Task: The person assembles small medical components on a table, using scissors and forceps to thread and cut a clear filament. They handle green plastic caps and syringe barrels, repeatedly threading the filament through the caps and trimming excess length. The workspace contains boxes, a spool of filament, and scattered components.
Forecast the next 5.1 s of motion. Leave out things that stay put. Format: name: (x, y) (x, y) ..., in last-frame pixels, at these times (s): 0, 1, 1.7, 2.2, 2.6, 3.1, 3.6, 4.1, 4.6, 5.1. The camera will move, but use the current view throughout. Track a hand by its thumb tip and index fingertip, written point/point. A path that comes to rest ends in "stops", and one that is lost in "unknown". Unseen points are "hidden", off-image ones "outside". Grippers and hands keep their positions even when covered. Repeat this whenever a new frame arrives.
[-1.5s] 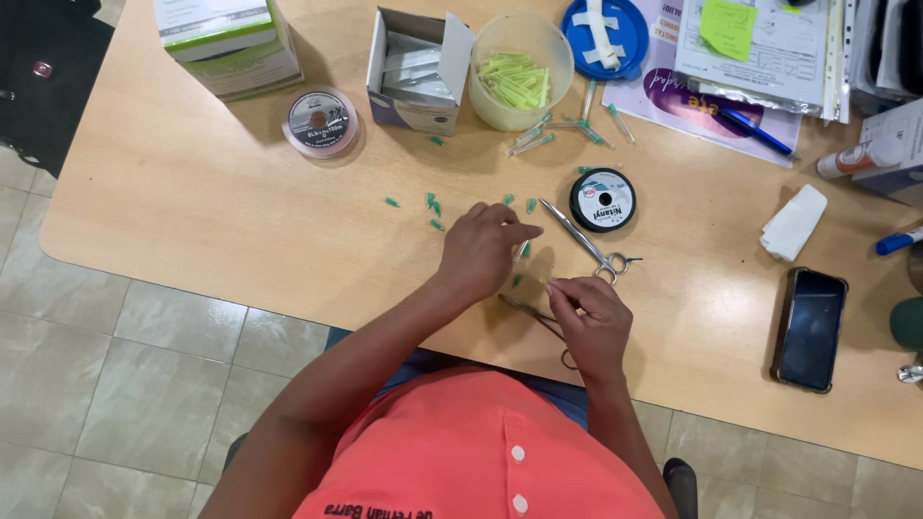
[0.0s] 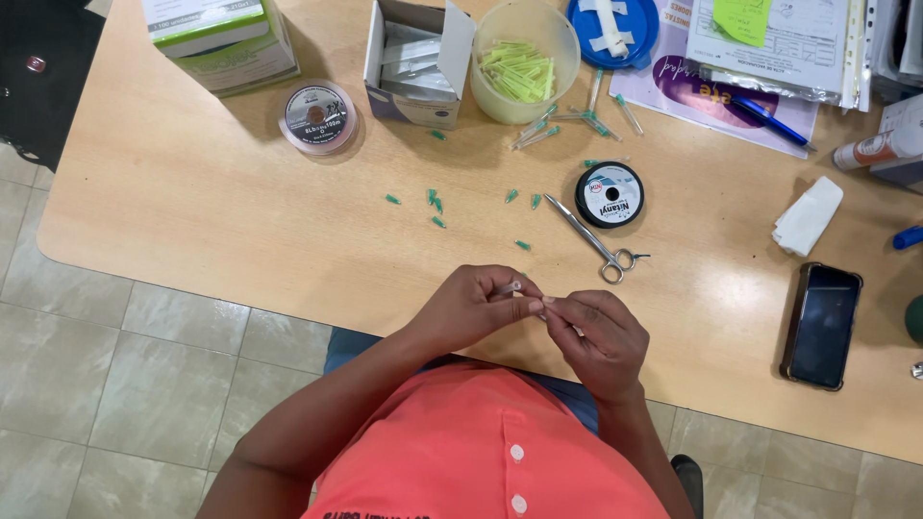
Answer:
clear needle cap with yellow filament: (511, 287) (516, 300) (534, 305) (539, 306) (535, 297) (537, 303) (542, 309) (544, 311) stops
left hand: (538, 310)/(541, 302) (515, 302)/(534, 285) (527, 308)/(542, 296) (527, 305)/(538, 302) (526, 302)/(545, 282) (530, 303)/(543, 304) (532, 313)/(540, 314) (533, 308)/(542, 313) (539, 315)/(550, 318) (540, 317)/(549, 316)
right hand: (545, 302)/(548, 301) (552, 306)/(556, 308) (550, 307)/(549, 305) (543, 314)/(545, 301) (538, 332)/(569, 265) (554, 305)/(558, 285) (552, 304)/(557, 298) (552, 314)/(557, 314) (577, 306)/(566, 318) (576, 308)/(566, 318)

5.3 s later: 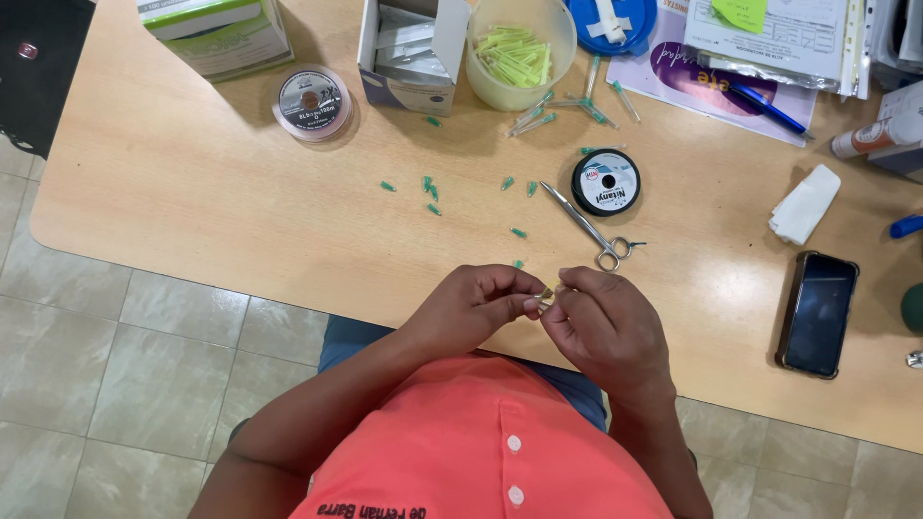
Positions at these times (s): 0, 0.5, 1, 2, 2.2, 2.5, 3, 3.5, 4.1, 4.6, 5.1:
clear needle cap with yellow filament: (545, 296) (538, 297) (531, 304) (544, 303) (546, 302) (543, 297) (546, 297) (538, 293) (532, 294) (512, 267) hidden
left hand: (538, 301)/(547, 298) (537, 297)/(543, 299) (530, 310)/(531, 309) (537, 309)/(541, 308) (540, 307)/(546, 304) (542, 300)/(546, 299) (537, 299)/(542, 291) (538, 299)/(544, 289) (524, 302)/(542, 280) (508, 272)/(516, 256) (496, 170)/(498, 152)
right hand: (569, 289)/(560, 297) (551, 295)/(548, 304) (543, 323)/(545, 285) (552, 314)/(552, 301) (555, 310)/(558, 300) (551, 301)/(550, 296) (555, 298)/(558, 291) (545, 296)/(545, 295) (545, 295)/(549, 292) (536, 287)/(532, 265) (531, 288)/(526, 269)

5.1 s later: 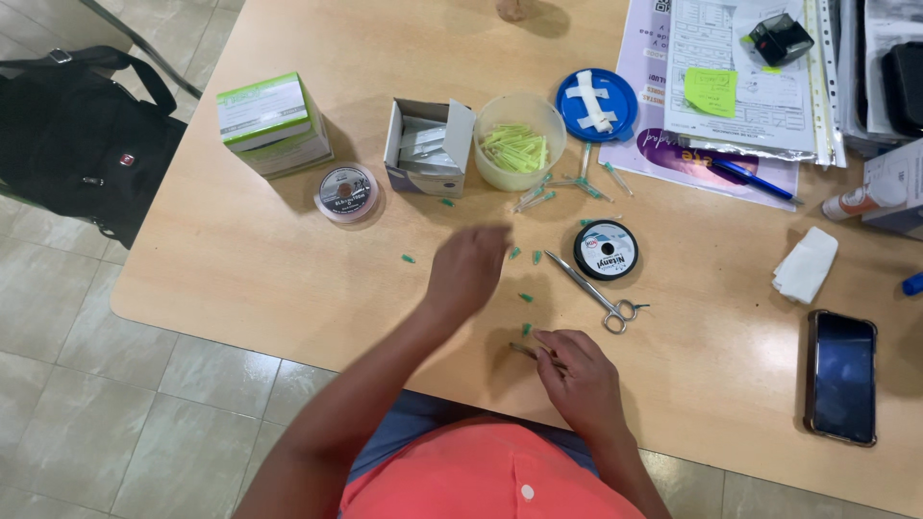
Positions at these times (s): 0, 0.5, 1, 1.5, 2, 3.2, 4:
green-hub needle: hidden hidden (527, 271) (535, 269) (540, 284) (535, 357) (544, 303)
clear needle cap: hidden hidden (526, 266) (531, 268) (534, 280) (525, 357) (509, 287)
capped green-hub needle: (535, 202) (548, 226) (561, 249) (556, 218) stops
left hand: (506, 245)/(507, 229) (534, 210)/(536, 205) (517, 241)/(522, 233) (524, 264)/(536, 257) (536, 281)/(535, 279) (526, 363)/(533, 351) (511, 303)/(514, 286)
right hand: (543, 352)/(536, 333) (556, 350)/(550, 336) (550, 329)/(547, 316) (546, 282)/(548, 268) (550, 289)/(540, 274) (542, 356)/(542, 355) (557, 314)/(561, 313)

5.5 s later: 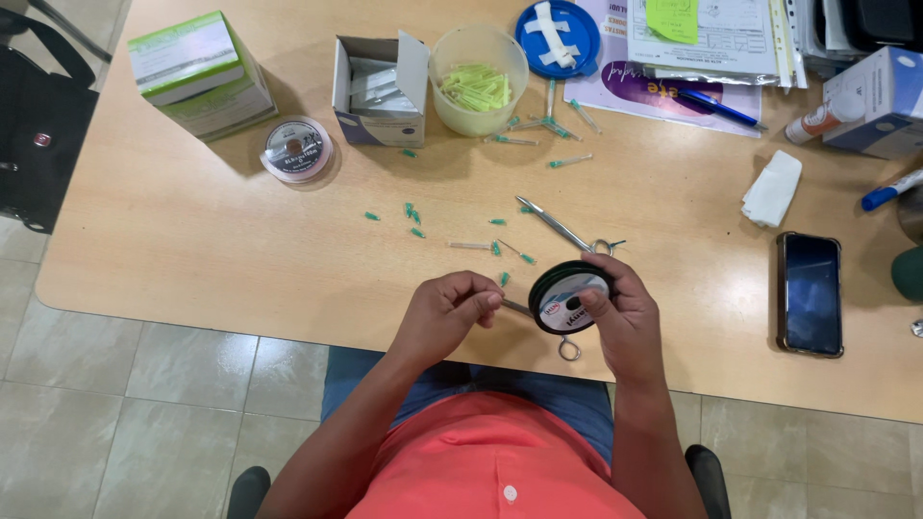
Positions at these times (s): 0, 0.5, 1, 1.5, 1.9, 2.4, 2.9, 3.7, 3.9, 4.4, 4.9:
black filament spool: (571, 298) (569, 300) (575, 321) (578, 357) (593, 367) (565, 357) (593, 369) (560, 373) (575, 375) (573, 372) (560, 356)
left hand: (496, 295)/(500, 292) (537, 327)/(539, 304) (471, 272)/(488, 279) (330, 212)/(338, 218) (267, 205)/(273, 210) (552, 340)/(549, 320) (376, 212)/(376, 219) (507, 338)/(496, 354) (429, 284)/(438, 287) (414, 288)/(408, 240) (528, 333)/(527, 327)
right hand: (585, 291)/(591, 257) (583, 306)/(601, 271) (580, 311)/(586, 284) (565, 333)/(559, 322) (581, 341)/(571, 332) (545, 335)/(539, 329) (581, 346)/(571, 329) (543, 360)/(537, 332) (560, 353)/(548, 339) (560, 346)/(547, 342) (552, 351)/(556, 313)

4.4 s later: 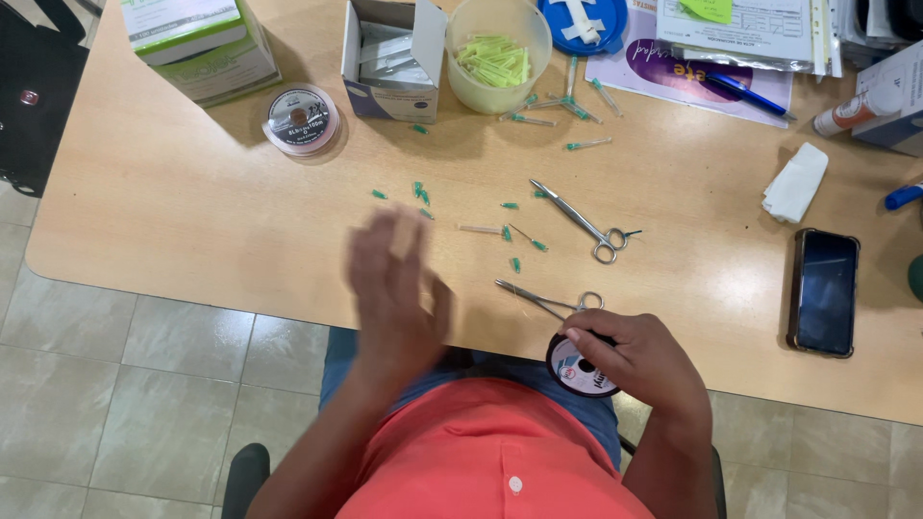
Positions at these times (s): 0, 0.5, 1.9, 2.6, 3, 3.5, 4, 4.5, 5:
black filament spool: (584, 363) (570, 346) (605, 181) stops
steel scissors: (581, 221) (581, 221) (581, 231) (609, 231) (570, 234) (609, 255) (623, 243) (680, 249) (680, 249)
thin filament strand: hidden hidden hidden hidden hidden (527, 186) (488, 229) (534, 263) (544, 234)
left hand: (426, 272)/(424, 222) (541, 322)/(539, 316) (530, 204)/(521, 203) (526, 199)/(520, 197) (530, 196)/(523, 197) (520, 186)/(516, 187) (483, 226)/(488, 231) (523, 256)/(526, 262) (539, 282)/(534, 261)
right hand: (573, 337)/(559, 332) (564, 341)/(569, 302) (602, 270)/(608, 252) (587, 284)/(617, 267) (562, 255)/(552, 282) (599, 302)/(612, 279) (619, 293)/(637, 267) (539, 271)/(546, 248) (570, 200)/(571, 205)

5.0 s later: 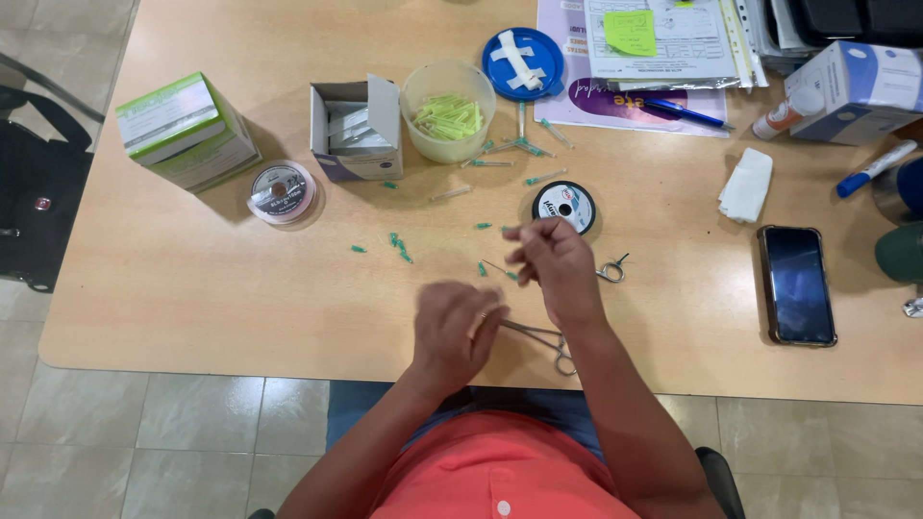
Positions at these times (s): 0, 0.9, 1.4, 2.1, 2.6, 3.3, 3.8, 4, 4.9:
green-hub needle: (505, 271) (482, 251) (468, 275) (467, 287) (468, 290) stops
thin filament strand: (506, 267) (663, 241) (520, 308) (518, 315) (522, 321) stops
left hand: (507, 312)/(499, 292) (482, 258)/(484, 249) (469, 278)/(467, 264) (464, 288)/(467, 269) (468, 292)/(472, 273) (470, 296)/(474, 276) stops
right hand: (526, 232)/(528, 236) (673, 237)/(678, 233) (523, 318)/(525, 311) (522, 324)/(527, 319) (524, 325)/(555, 333) (522, 323)/(553, 340) stops

